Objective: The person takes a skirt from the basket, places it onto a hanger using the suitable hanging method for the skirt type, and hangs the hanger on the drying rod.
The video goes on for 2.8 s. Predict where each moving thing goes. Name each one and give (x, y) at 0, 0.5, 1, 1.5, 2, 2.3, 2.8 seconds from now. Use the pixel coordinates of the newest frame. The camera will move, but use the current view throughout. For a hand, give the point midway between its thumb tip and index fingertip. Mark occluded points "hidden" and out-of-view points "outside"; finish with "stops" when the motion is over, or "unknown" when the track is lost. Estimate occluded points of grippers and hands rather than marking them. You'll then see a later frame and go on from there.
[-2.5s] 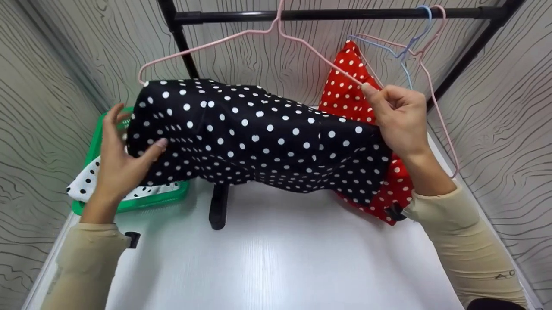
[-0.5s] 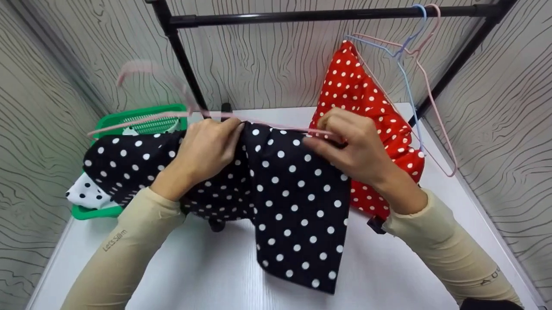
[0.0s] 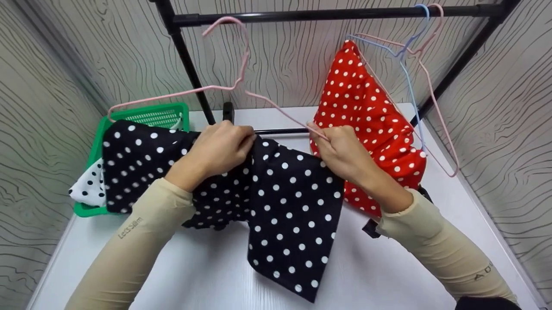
black skirt with white polka dots: (250, 189) (243, 175) (254, 184) (251, 189) (251, 182) (253, 196) hidden
pink wire hanger: (240, 88) (261, 81) (278, 83) (277, 89) (273, 89) (270, 96) hidden
left hand: (256, 148) (237, 124) (183, 138) (179, 141) (178, 136) (182, 152) unknown
right hand: (324, 148) (338, 143) (351, 140) (345, 146) (349, 147) (341, 156) unknown

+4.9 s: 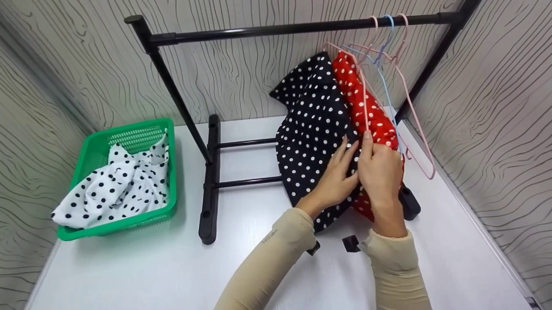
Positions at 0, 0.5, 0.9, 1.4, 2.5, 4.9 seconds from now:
black skirt with white polka dots: (314, 133) (321, 131) (326, 138) (324, 144) (320, 140) (320, 140)
white skirt with black polka dots: (118, 184) (118, 184) (118, 184) (118, 184) (113, 177) (127, 170)
left hand: (365, 163) (369, 165) (310, 198) (174, 174) (145, 182) (153, 172)
right hand: (371, 156) (379, 155) (385, 164) (390, 161) (182, 171) unknown

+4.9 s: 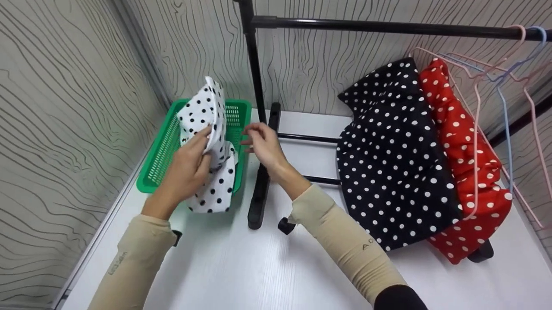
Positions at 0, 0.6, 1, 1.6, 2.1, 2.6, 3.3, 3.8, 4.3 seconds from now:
white skirt with black polka dots: (209, 145) (219, 150) (199, 144) (198, 155) (185, 157) (157, 160) (173, 156) (183, 156) (206, 148)
left hand: (222, 150) (208, 192) (144, 148) (216, 179) (216, 156) (185, 143) (203, 117) (234, 135) (163, 170)

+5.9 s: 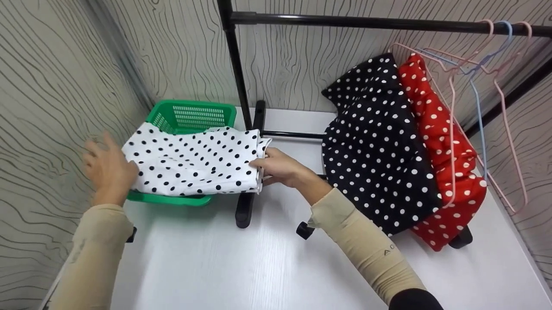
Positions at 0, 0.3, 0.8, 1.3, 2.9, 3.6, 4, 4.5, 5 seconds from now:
white skirt with black polka dots: (197, 161) (196, 159) (194, 155) (195, 154) (213, 168) (222, 164) (221, 161) (227, 170) (223, 165)
left hand: (130, 155) (214, 192) (214, 169) (183, 169) (156, 177) (233, 180) (243, 173) (238, 179) (236, 162)
right hand: (254, 168) (256, 165) (258, 145) (241, 148) (278, 165) (291, 158) (287, 167) (255, 169) (247, 170)

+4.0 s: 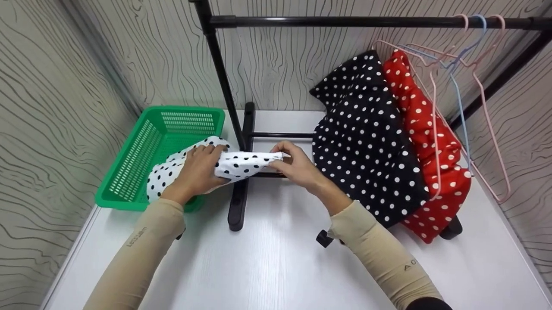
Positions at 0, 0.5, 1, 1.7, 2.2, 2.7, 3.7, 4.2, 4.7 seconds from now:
white skirt with black polka dots: (211, 165) (217, 174) (213, 169) (237, 138) (248, 147) (261, 145) (262, 158) (268, 151) (278, 139)
left hand: (234, 176) (229, 182) (225, 165) (233, 155) (248, 150) (245, 148) (259, 157) (282, 157) (261, 152)
right hand: (278, 167) (246, 171) (237, 173) (242, 152) (255, 157) (300, 151) (283, 174) (291, 160) (321, 139)

